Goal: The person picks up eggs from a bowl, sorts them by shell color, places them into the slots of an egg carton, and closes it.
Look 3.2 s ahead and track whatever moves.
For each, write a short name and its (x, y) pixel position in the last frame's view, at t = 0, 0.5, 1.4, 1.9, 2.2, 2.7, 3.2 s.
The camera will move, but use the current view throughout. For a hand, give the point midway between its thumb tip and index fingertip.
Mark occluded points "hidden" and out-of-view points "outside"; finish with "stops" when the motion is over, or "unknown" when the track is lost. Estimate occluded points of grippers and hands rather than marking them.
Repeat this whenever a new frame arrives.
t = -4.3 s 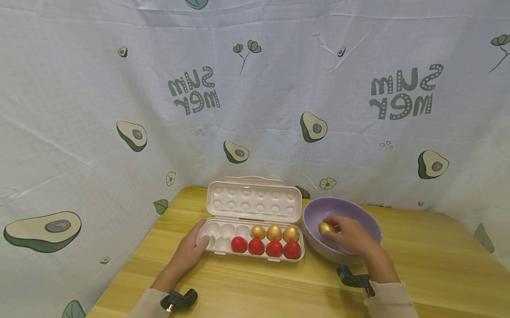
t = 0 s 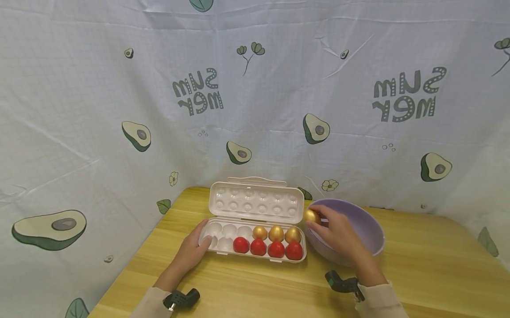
golden egg: (312, 217) (294, 206) (261, 200) (248, 213) (247, 214) (246, 218) (243, 222)
right hand: (317, 218) (302, 207) (267, 201) (254, 213) (252, 215) (251, 221) (251, 222)

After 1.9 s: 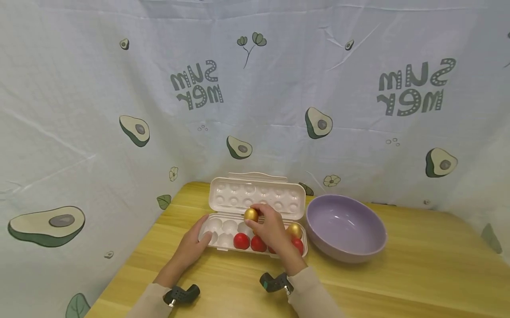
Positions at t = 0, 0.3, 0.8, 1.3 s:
golden egg: (251, 216) (250, 217) (249, 221) (246, 225)

